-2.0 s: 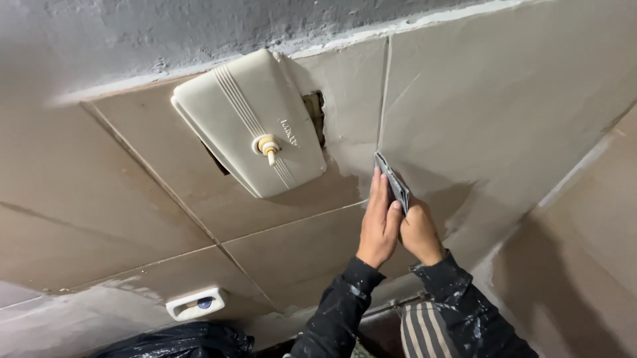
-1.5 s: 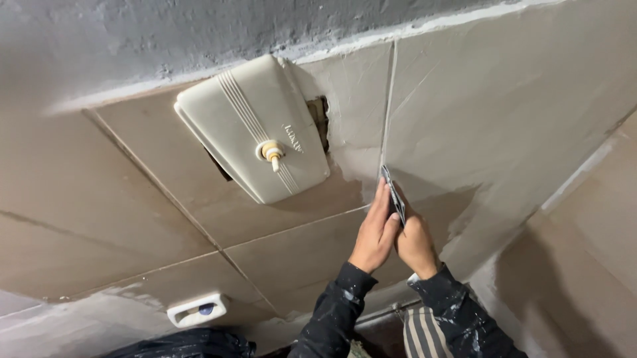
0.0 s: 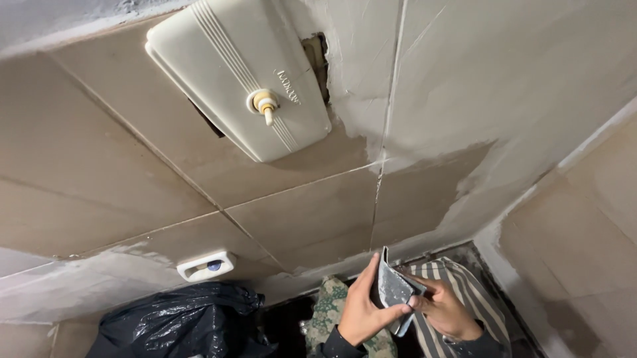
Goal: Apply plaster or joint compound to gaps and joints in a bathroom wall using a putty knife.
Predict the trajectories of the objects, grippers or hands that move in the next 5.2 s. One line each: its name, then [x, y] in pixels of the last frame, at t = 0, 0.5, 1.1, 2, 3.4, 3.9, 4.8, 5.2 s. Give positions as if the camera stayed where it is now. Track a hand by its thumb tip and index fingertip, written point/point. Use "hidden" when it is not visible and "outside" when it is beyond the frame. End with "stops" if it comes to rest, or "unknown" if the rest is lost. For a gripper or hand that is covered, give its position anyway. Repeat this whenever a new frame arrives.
folded gray sandpaper sheet with white plaster stains: [395, 288] [392, 286] [410, 242] [416, 166] [403, 149] [399, 155] [395, 180] [397, 177]
left hand: [408, 310]/[375, 253] [385, 304]/[372, 261] [391, 215]/[392, 213] [390, 134]/[393, 141] [416, 190]/[399, 150] [406, 198]/[393, 159] [393, 215]/[386, 184] [392, 213]/[387, 182]
right hand: [412, 299]/[397, 274] [428, 295]/[440, 261] [422, 236]/[421, 209] [395, 113]/[406, 112] [400, 106]/[413, 105] [395, 115]/[406, 116] [393, 147]/[401, 145] [396, 145]/[405, 143]

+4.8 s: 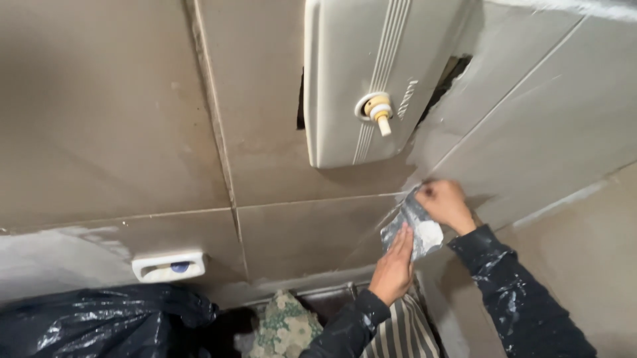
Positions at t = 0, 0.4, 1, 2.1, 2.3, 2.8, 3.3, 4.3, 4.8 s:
folded gray sandpaper sheet with white plaster stains: [413, 225] [419, 223] [404, 227] [420, 220] [416, 220] [420, 218] [417, 214] [403, 347] [370, 252]
left hand: [407, 260]/[408, 228] [410, 259]/[412, 226] [397, 265]/[403, 232] [408, 254]/[413, 220] [407, 254]/[413, 220] [412, 252]/[415, 218] [410, 251]/[415, 218] [386, 311]/[381, 304] [362, 234]/[349, 229]
right hand: [416, 192]/[421, 191] [422, 191]/[428, 191] [409, 201]/[416, 203] [425, 183]/[429, 182] [428, 182]/[430, 184] [432, 180]/[437, 182] [431, 179]/[433, 180] [390, 314]/[395, 318] [387, 225]/[379, 227]

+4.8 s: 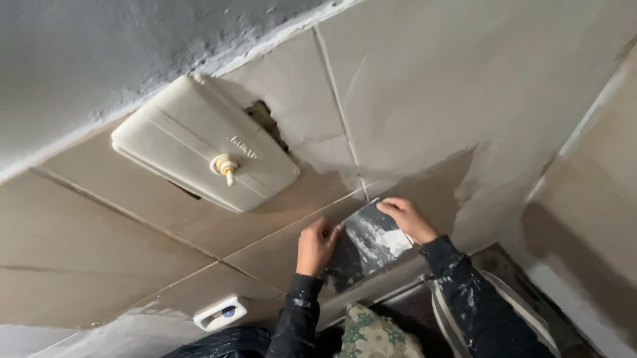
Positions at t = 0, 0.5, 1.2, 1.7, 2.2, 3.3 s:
folded gray sandpaper sheet with white plaster stains: [366, 242] [357, 225] [357, 231] [411, 223] [422, 307] [417, 313]
left hand: [344, 230]/[334, 229] [332, 206]/[326, 210] [333, 207]/[326, 212] [385, 206]/[375, 210] [379, 306]/[365, 286] [396, 316]/[396, 307]
right hand: [380, 208]/[377, 212] [368, 193]/[370, 200] [370, 193]/[372, 198] [422, 186]/[420, 191] [427, 279]/[422, 286] [428, 314]/[416, 306]

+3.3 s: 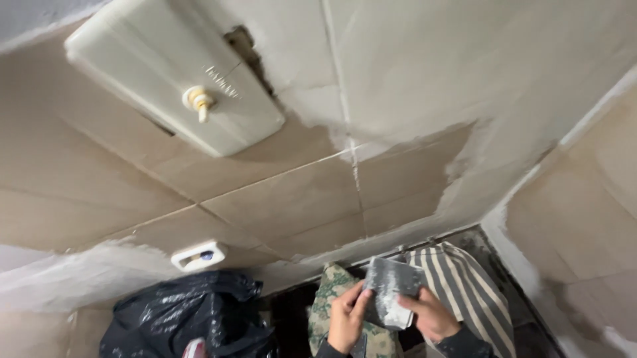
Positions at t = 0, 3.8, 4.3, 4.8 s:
folded gray sandpaper sheet with white plaster stains: [391, 292] [402, 298] [406, 297] [423, 314]
right hand: [402, 294]/[392, 285] [408, 302]/[403, 294] [411, 300]/[406, 299] [427, 320]/[420, 313]

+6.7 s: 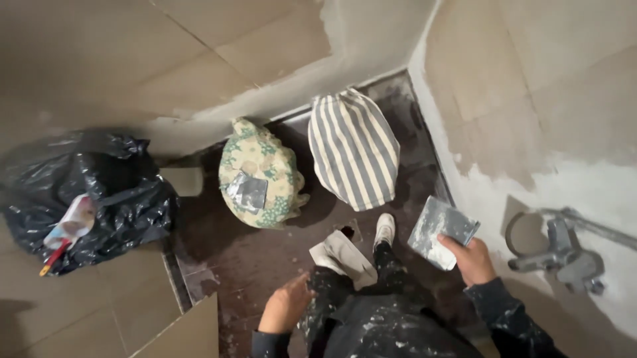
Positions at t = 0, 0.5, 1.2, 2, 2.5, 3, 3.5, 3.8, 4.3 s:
folded gray sandpaper sheet with white plaster stains: [442, 233] [435, 217] [431, 276] [421, 293] [430, 280] [433, 254] [440, 245] [433, 239] [423, 236]
left hand: [312, 295]/[306, 275] [336, 328]/[329, 308] outside outside outside outside outside/[348, 348] stops
right hand: [442, 237]/[440, 232] [434, 223]/[432, 216] [428, 280]/[427, 277] [423, 304]/[427, 302] [432, 287]/[430, 278] [438, 261]/[432, 252] [443, 250]/[437, 246] [436, 244]/[431, 239] [427, 243]/[421, 240]

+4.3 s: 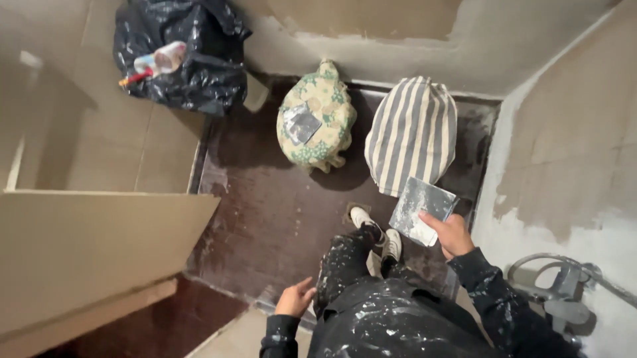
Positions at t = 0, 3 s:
folded gray sandpaper sheet with white plaster stains: [423, 211] [421, 169]
right hand: [423, 217]/[419, 214] [419, 170]/[416, 170]

